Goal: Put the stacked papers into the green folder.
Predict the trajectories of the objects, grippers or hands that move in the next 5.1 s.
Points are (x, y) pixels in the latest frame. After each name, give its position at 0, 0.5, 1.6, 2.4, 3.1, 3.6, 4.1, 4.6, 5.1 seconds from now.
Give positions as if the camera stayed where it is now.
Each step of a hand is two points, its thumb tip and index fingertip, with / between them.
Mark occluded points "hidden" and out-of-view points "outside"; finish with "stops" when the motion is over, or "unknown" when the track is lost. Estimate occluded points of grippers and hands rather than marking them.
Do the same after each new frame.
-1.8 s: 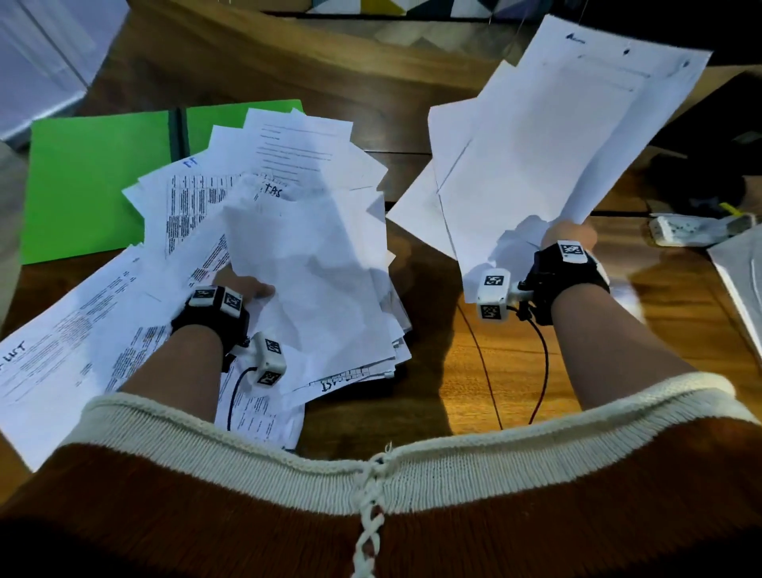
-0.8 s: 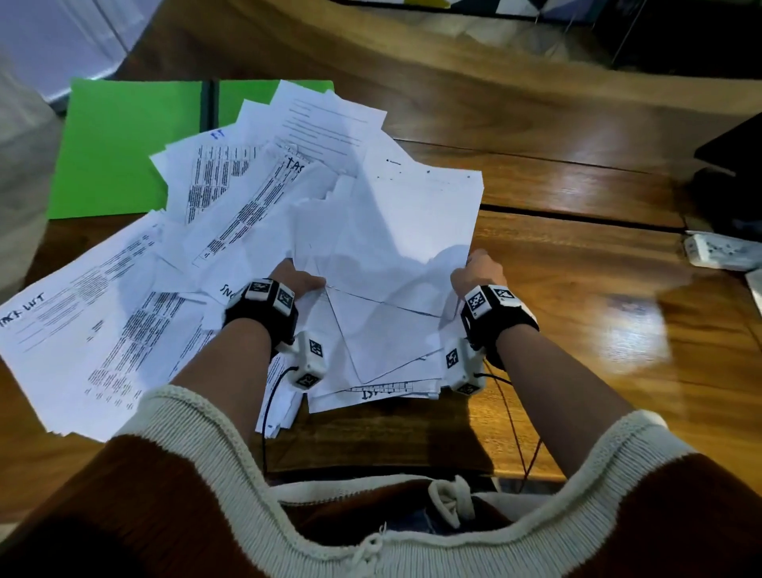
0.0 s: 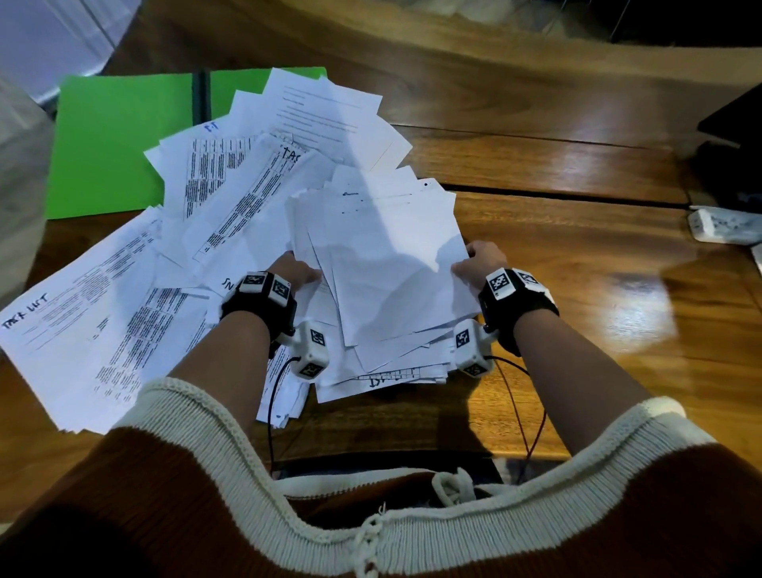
stack of white papers: (387, 272) (379, 266) (371, 241) (402, 266) (401, 269) (394, 269) (392, 309) (388, 281) (389, 278)
sheets marked PRESENTATIONS: (248, 217) (248, 217) (248, 217) (248, 217) (169, 138) (104, 33) (244, 28) (372, 250) (375, 256)
left hand: (320, 273)/(300, 266) (336, 249)/(315, 253) (341, 236)/(338, 240) (255, 212)/(194, 185) (261, 224)/(240, 209) (205, 75)/(201, 71) (262, 118)/(236, 113) (340, 242)/(281, 224) (301, 236)/(258, 215)
right hand: (461, 269)/(463, 265) (440, 282)/(442, 281) (409, 265)/(415, 266) (440, 268)/(455, 267) (439, 272)/(463, 275) (442, 267)/(452, 267) (479, 221)/(445, 245) (440, 245)/(459, 258) (437, 265)/(470, 258)

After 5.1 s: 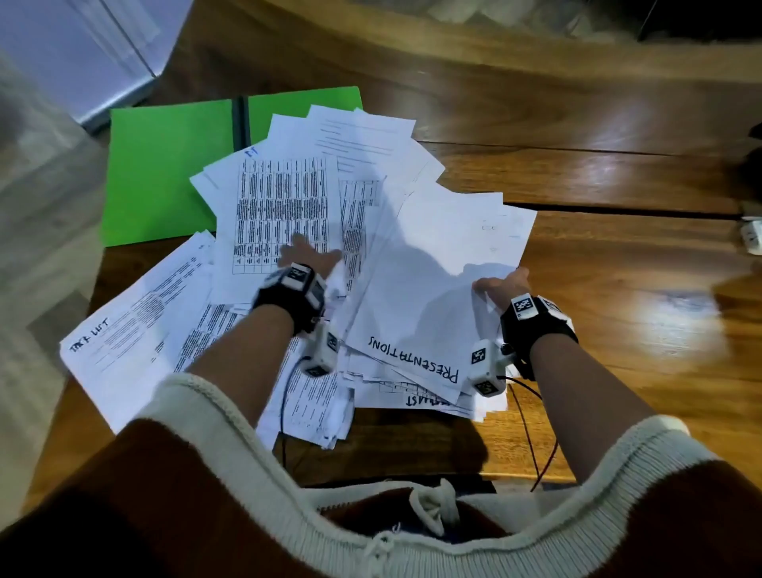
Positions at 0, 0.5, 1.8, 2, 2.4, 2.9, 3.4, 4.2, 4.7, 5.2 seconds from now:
stack of white papers: (429, 298) (429, 298) (427, 295) (427, 296) (433, 304) (430, 321) (426, 312) (427, 297) (431, 295) (427, 290)
task list sheets with printed tables: (281, 220) (283, 218) (284, 155) (259, 52) outside (375, 200) (329, 130) (411, 262) (428, 264) (422, 260)
left hand: (344, 260)/(301, 239) (230, 270)/(243, 226) (245, 178)/(230, 176) (212, 98)/(184, 85) (223, 42)/(193, 44) (349, 232)/(320, 213) (295, 179)/(280, 169) (391, 291)/(344, 249) (386, 258)/(344, 242) (280, 197)/(236, 186)
right hand: (478, 286)/(510, 278) (473, 288)/(511, 281) (477, 296)/(507, 279) (476, 299)/(505, 284) (480, 294)/(510, 282) (470, 299)/(500, 286) (474, 312)/(506, 288) (482, 277)/(509, 286) (469, 290)/(510, 285) (460, 284)/(510, 278)

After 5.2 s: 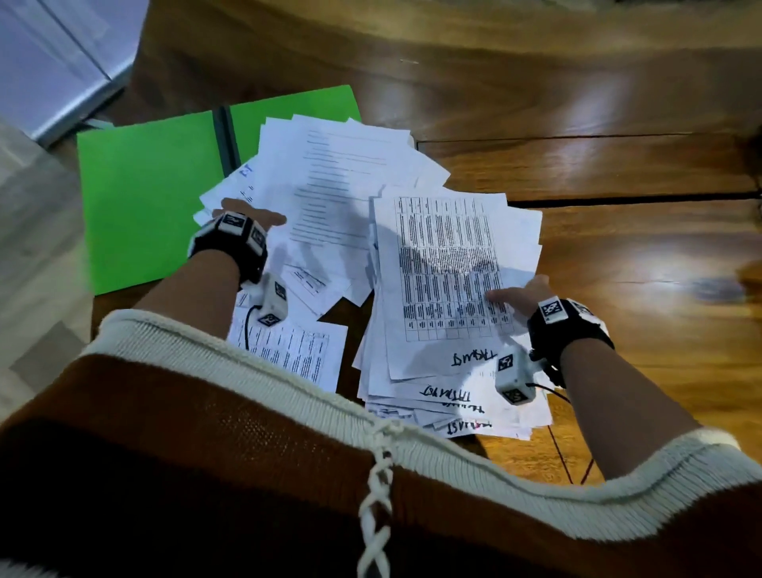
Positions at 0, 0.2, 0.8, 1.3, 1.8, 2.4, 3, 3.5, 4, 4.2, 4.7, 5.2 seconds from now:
stack of white papers: (450, 304) (449, 303) (446, 303) (445, 301) (445, 299) (474, 307) (481, 309) (472, 308) (497, 255) (543, 152) (534, 223) (524, 194)
task list sheets with printed tables: (445, 277) (445, 278) (444, 276) (443, 277) (443, 275) (477, 279) hidden hidden hidden hidden hidden hidden
sheets with typed text: (333, 197) (327, 185) (347, 187) (347, 176) (342, 178) (391, 102) (516, 310) (512, 312) hidden hidden hidden hidden
left hand: (283, 221)/(231, 213) (289, 225)/(228, 207) (308, 241)/(293, 207) (286, 241)/(284, 198) (312, 225)/(303, 220) (268, 120)/(259, 116) (440, 307)/(400, 284) (445, 286)/(413, 289) (447, 277)/(438, 272) (475, 213)/(443, 197) (487, 266)/(432, 202) (434, 217)/(404, 191)
right hand: (488, 298)/(536, 284) (485, 298)/(531, 284) (484, 294)/(534, 280) (483, 295)/(530, 281) (483, 295)/(528, 285) (526, 299)/(538, 298) (537, 276)/(535, 283) (511, 311)/(519, 299) (550, 293)/(549, 266) (582, 227)/(585, 207) (587, 253)/(602, 207) (601, 193)/(635, 155)

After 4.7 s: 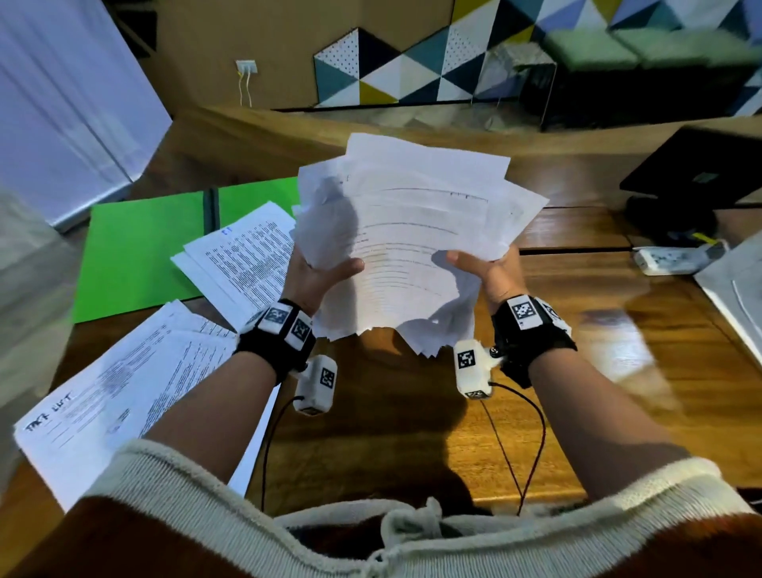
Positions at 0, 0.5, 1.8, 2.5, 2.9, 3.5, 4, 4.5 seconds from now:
stack of white papers: (405, 238) (394, 218) (398, 244) (408, 226) (403, 242) (409, 262) (411, 264) (413, 280)
left hand: (364, 260)/(339, 229) (342, 240)/(323, 224) (355, 235)/(335, 233) (365, 229)/(335, 213) (361, 241)/(339, 229) (411, 239)/(420, 170) (413, 202)/(428, 166) (413, 262)/(479, 179)
right hand: (442, 257)/(458, 232) (427, 209)/(445, 187) (465, 257)/(457, 231) (443, 231)/(463, 206) (443, 257)/(451, 226) (439, 265)/(448, 229) (439, 255)/(449, 226) (433, 268)/(444, 235)

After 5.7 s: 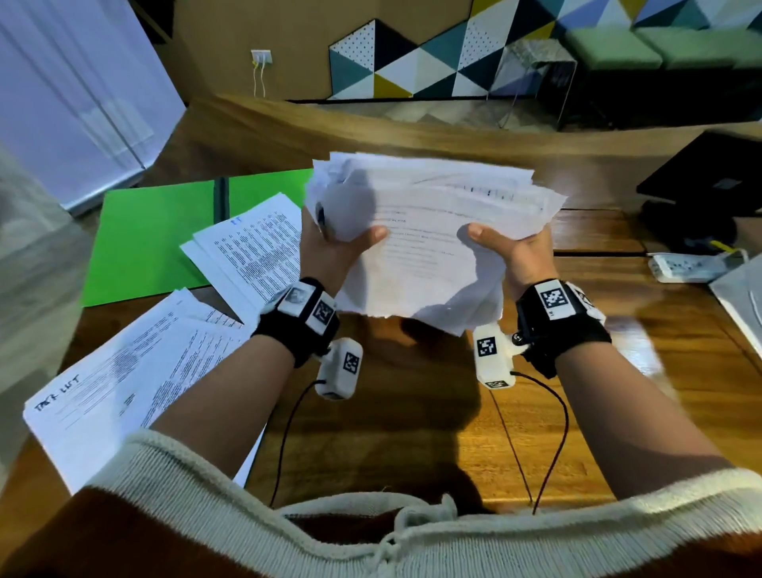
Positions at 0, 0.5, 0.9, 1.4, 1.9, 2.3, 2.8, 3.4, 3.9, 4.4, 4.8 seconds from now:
stack of white papers: (423, 238) (413, 257) (408, 267) (386, 276) (373, 211) (400, 211) (422, 255) (418, 249) (410, 273) (401, 279) (407, 276)
left hand: (384, 228)/(343, 205) (373, 267)/(360, 248) (338, 263)/(328, 250) (324, 235)/(314, 234) (321, 261)/(321, 278) (335, 255)/(352, 254) (361, 277)/(343, 273) (352, 257)/(343, 248) (357, 290)/(344, 271) (370, 276)/(356, 253) (369, 277)/(357, 261)
right hand: (467, 233)/(482, 203) (427, 236)/(438, 174) (403, 225)/(406, 196) (390, 228)/(404, 210) (436, 179)/(434, 149) (494, 183)/(506, 180) (483, 268)/(491, 253) (487, 253)/(489, 231) (470, 253)/(480, 203) (385, 283)/(385, 232) (408, 276)/(413, 231)

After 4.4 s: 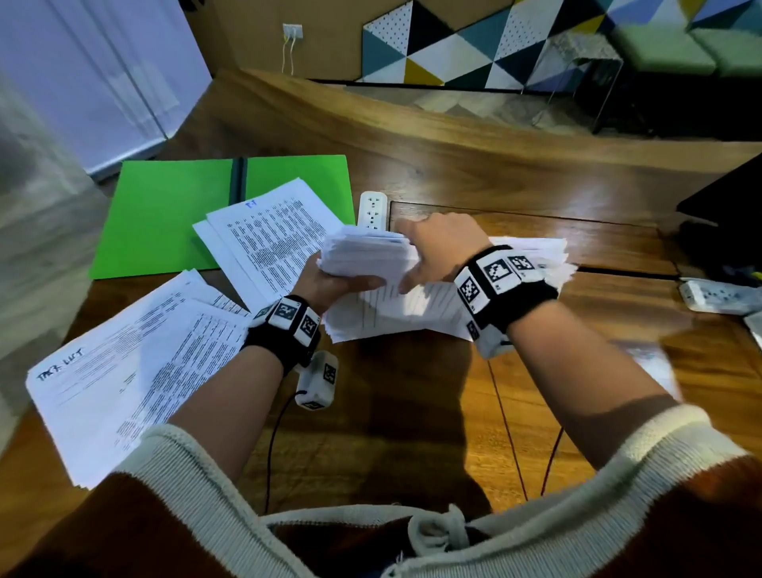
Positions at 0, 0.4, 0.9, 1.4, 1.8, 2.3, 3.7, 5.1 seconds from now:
stack of white papers: (417, 286) (423, 283) (424, 259) (461, 205) (452, 261) (447, 264) (473, 249) (464, 322)
left hand: (384, 281)/(371, 254) (382, 281)/(372, 262) (368, 272)/(332, 254) (404, 222)/(382, 201) (422, 265)/(392, 238) (403, 244)/(372, 213) (397, 263)/(386, 244) (259, 293)/(240, 274)
right hand: (400, 289)/(404, 235) (424, 285)/(434, 236) (452, 244)/(462, 231) (495, 249)/(504, 227) (485, 277)/(500, 239) (494, 264)/(513, 227) (528, 283)/(529, 273) (393, 287)/(405, 261)

